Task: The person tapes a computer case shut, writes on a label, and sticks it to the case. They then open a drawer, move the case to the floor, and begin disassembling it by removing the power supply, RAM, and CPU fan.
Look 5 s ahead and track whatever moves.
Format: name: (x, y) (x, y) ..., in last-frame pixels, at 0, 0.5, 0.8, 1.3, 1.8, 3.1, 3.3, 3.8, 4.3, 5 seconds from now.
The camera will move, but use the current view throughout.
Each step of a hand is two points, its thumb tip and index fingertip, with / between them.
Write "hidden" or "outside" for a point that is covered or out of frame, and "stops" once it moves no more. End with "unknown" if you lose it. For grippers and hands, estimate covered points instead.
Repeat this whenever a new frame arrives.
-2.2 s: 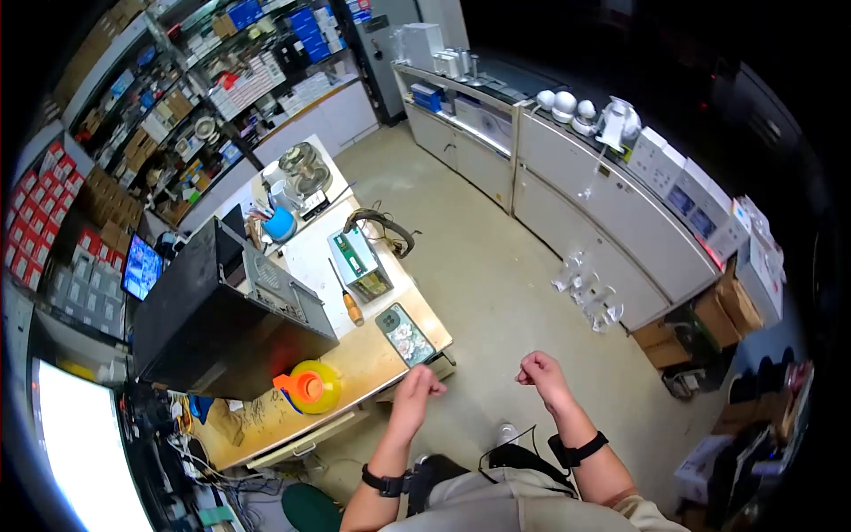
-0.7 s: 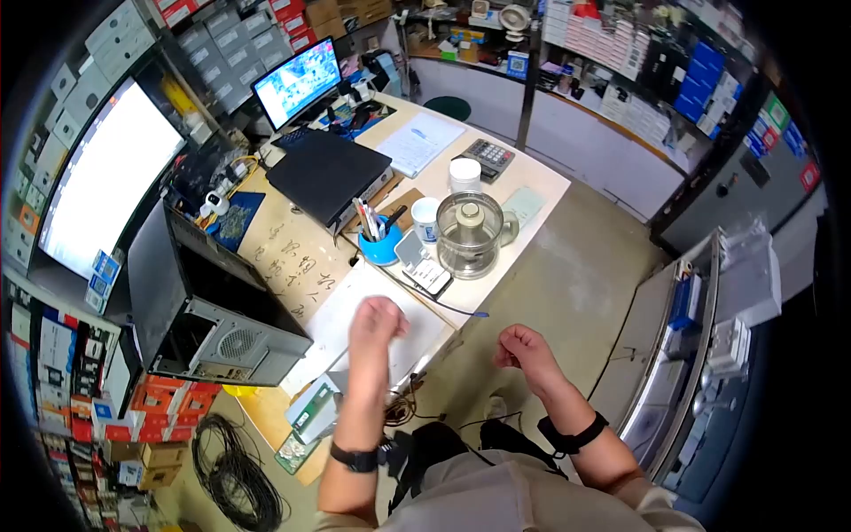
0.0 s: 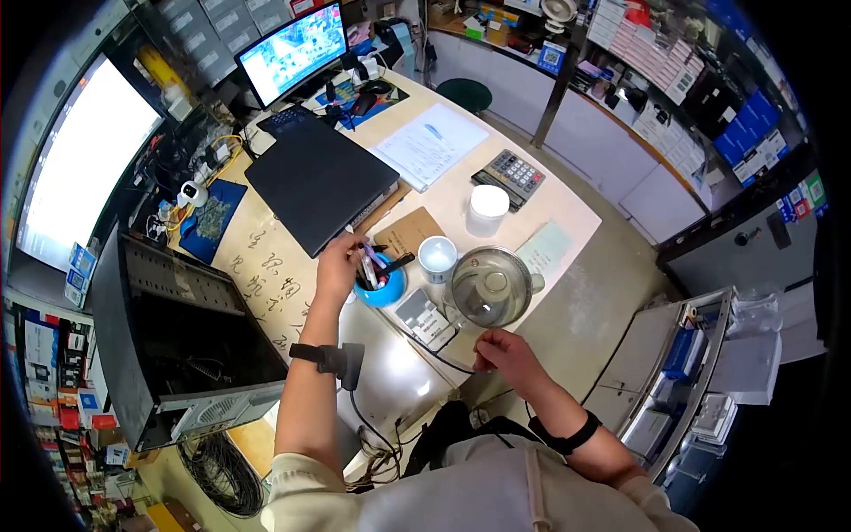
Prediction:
white marker pen: (364, 263) (349, 279) (356, 271) (341, 416) outside (133, 469) (125, 439) (123, 371) (129, 313) (191, 250)
blue mouse pad: (213, 219) (213, 219) (213, 219) (213, 219) (213, 219) (213, 219) (213, 219) (213, 219) (215, 222) (201, 203)
left hand: (358, 254)/(363, 239) (339, 279)/(338, 270) (350, 271)/(347, 262) (462, 409)/(442, 386) outside (140, 486)/(137, 479) (126, 448)/(126, 441) (146, 337)/(147, 323) (192, 272)/(200, 266) (174, 215)/(179, 211)
right hand: (480, 345)/(475, 351) (459, 339)/(456, 345) (473, 335)/(471, 342) (435, 416)/(424, 403) outside (132, 474)/(136, 474) (120, 440)/(123, 441) (119, 364)/(123, 364) (129, 306)/(132, 300) (188, 248)/(191, 246)

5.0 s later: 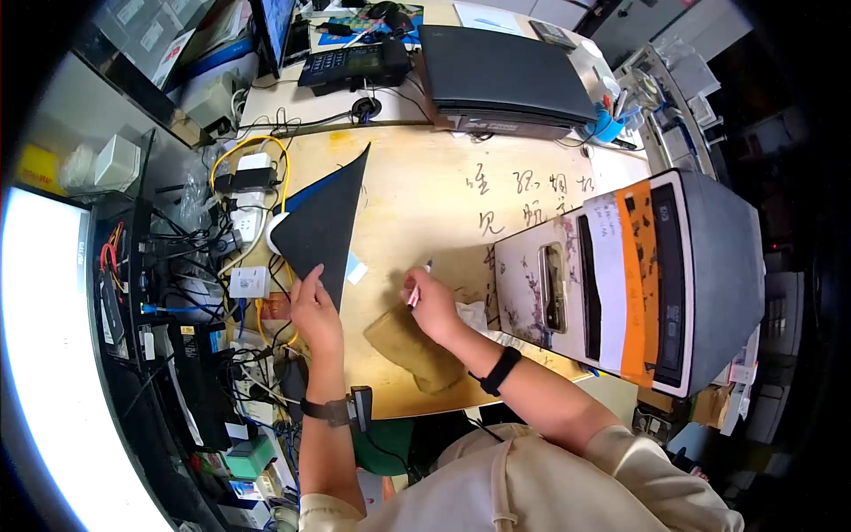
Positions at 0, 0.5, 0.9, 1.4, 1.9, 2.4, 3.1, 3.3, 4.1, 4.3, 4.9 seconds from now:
white marker pen: (419, 285) (373, 255) (380, 259) (379, 256) (381, 255) (398, 333) (804, 342) (798, 338) (796, 355) (793, 356) (790, 350)
blue mouse pad: (326, 233) (315, 233) (309, 231) (305, 231) (305, 232) (381, 240) stops
light blue label backing sheet: (355, 269) (355, 269) (351, 264) (348, 262) (351, 260) (340, 338) (748, 296) (768, 298) (784, 335) (783, 332) (777, 334)
left hand: (318, 285)/(321, 269) (308, 287)/(308, 270) (305, 290)/(306, 273) (299, 292)/(299, 275) (297, 290)/(298, 273) (303, 340)/(344, 319) (760, 299)/(765, 275) (780, 305)/(784, 279) (787, 347)/(795, 303) stops
right hand: (406, 292)/(409, 282) (365, 277)/(364, 266) (361, 279)/(364, 261) (362, 273)/(362, 260) (360, 269)/(361, 268) (369, 365)/(368, 356) (810, 336)/(807, 315) (786, 344)/(801, 337) (783, 357)/(798, 361) (780, 352)/(796, 363) (775, 347)/(795, 349)

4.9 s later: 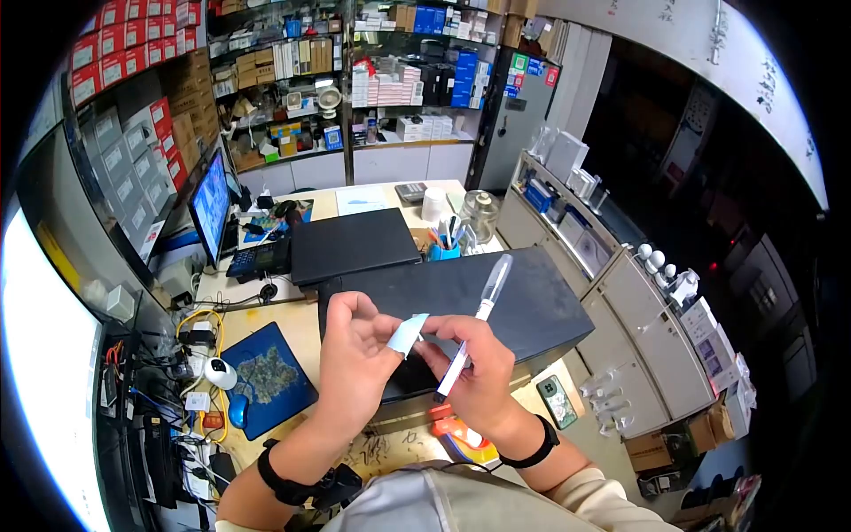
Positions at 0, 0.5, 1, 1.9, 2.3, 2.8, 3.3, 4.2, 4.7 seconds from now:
white marker pen: (469, 338) (466, 330) (487, 327) (470, 337) (483, 329) (450, 365) (485, 351) (494, 341) (490, 327)
light blue label backing sheet: (407, 334) (408, 340) (384, 340) hidden hidden hidden (405, 355) (397, 364) (393, 368)
left hand: (408, 336)/(376, 306) (404, 353)/(382, 305) (378, 349)/(380, 301) (387, 384)/(416, 347) (387, 384)/(416, 349) (389, 384)/(408, 354) (390, 360)/(405, 333) (396, 389)/(395, 376) (407, 390)/(410, 361)
right hand: (424, 345)/(441, 332) (425, 343)/(439, 323) (444, 345)/(451, 333) (453, 355)/(446, 343) (462, 352)/(458, 333) (438, 384)/(432, 370) (474, 362)/(455, 353) (460, 345)/(464, 334) (449, 328)/(466, 334)

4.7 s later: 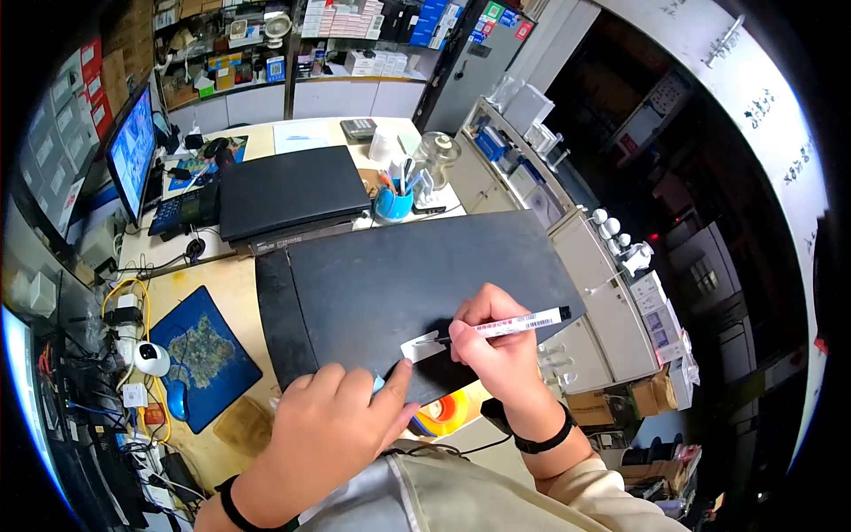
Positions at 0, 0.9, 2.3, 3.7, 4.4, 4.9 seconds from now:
white marker pen: (505, 327) (502, 336) (507, 336) (529, 313) (557, 400) (309, 484)
light blue label backing sheet: (378, 384) (375, 395) (369, 391) (360, 385) (203, 375) (233, 380)
left hand: (398, 411)/(402, 376) (397, 413)/(398, 376) (397, 413)/(399, 377) (397, 413)/(395, 381) (193, 401)/(176, 384) (231, 463)/(192, 436)
right hand: (450, 326)/(473, 334) (444, 337)/(471, 343) (450, 333)/(471, 342) (500, 296)/(492, 290) (538, 396)/(536, 365) (279, 497)/(276, 485)

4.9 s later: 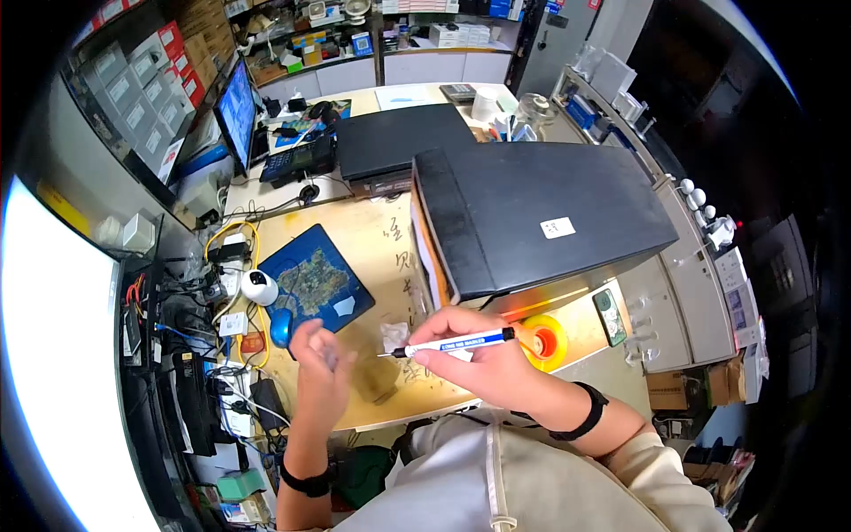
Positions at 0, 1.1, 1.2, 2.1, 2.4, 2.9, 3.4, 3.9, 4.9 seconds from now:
white marker pen: (452, 344) (351, 362) (341, 355) hidden hidden hidden hidden hidden hidden
black computer case with orange front strip: (539, 226) (539, 226) (539, 226) (539, 226) (539, 226) (539, 226) (530, 222) (542, 281) (607, 361)
small white sticker label: (557, 227) (557, 227) (557, 227) (557, 227) (557, 227) (557, 227) (526, 229) (551, 306) hidden
left hand: (351, 355)/(318, 321) (323, 384)/(308, 363) (322, 364)/(313, 349) (372, 281)/(355, 256) (544, 259)/(519, 200) (558, 353)/(545, 326) (540, 313)/(555, 313) (533, 324)/(565, 323) (571, 407)/(589, 407)
right hand: (419, 359)/(417, 348) (317, 380)/(332, 378) (329, 380)/(336, 367) (640, 288)/(626, 291) (694, 250)/(692, 241) (682, 205)/(670, 160) (545, 172)/(547, 140) (558, 193)/(565, 195) (678, 512)/(682, 499)

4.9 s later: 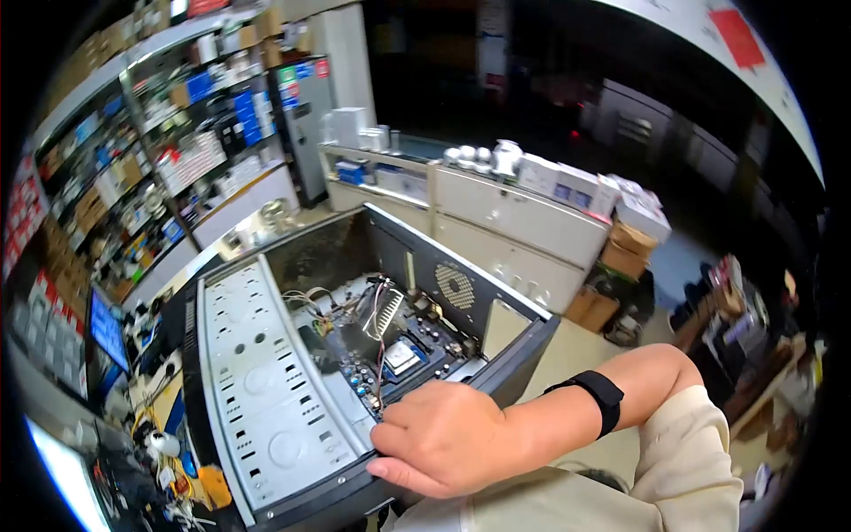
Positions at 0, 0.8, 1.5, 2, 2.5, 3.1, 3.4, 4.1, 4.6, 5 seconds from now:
black computer case with orange front strip: (366, 366) (505, 424) (556, 380) (560, 354) (555, 345) (556, 331) (555, 325) (577, 327) stops
small white sticker label: hidden (445, 462) (520, 382) (534, 360) (537, 347) (543, 323) (544, 317) hidden hidden hidden
glossy black computer case: (633, 313) (633, 313) (633, 313) (633, 313) (633, 313) (633, 313) (633, 313) (633, 313) (628, 290) (621, 294)
left hand: (362, 421)/(390, 411) (466, 410)/(485, 421) (495, 351)/(502, 360) (507, 334)/(512, 348) (517, 323)/(520, 335) (526, 306)/(523, 317) (529, 305)/(520, 311) (619, 293)/(615, 297) (628, 291)/(618, 291) (625, 279)/(615, 282)
right hand: (376, 467)/(407, 448) (545, 429)/(542, 443) (577, 340)/(577, 358) (568, 330)/(572, 335) (560, 320)/(562, 325) (571, 304)/(572, 297) (577, 313)/(580, 304) (667, 330)/(665, 338) (666, 320)/(663, 325) (654, 318)/(651, 320)

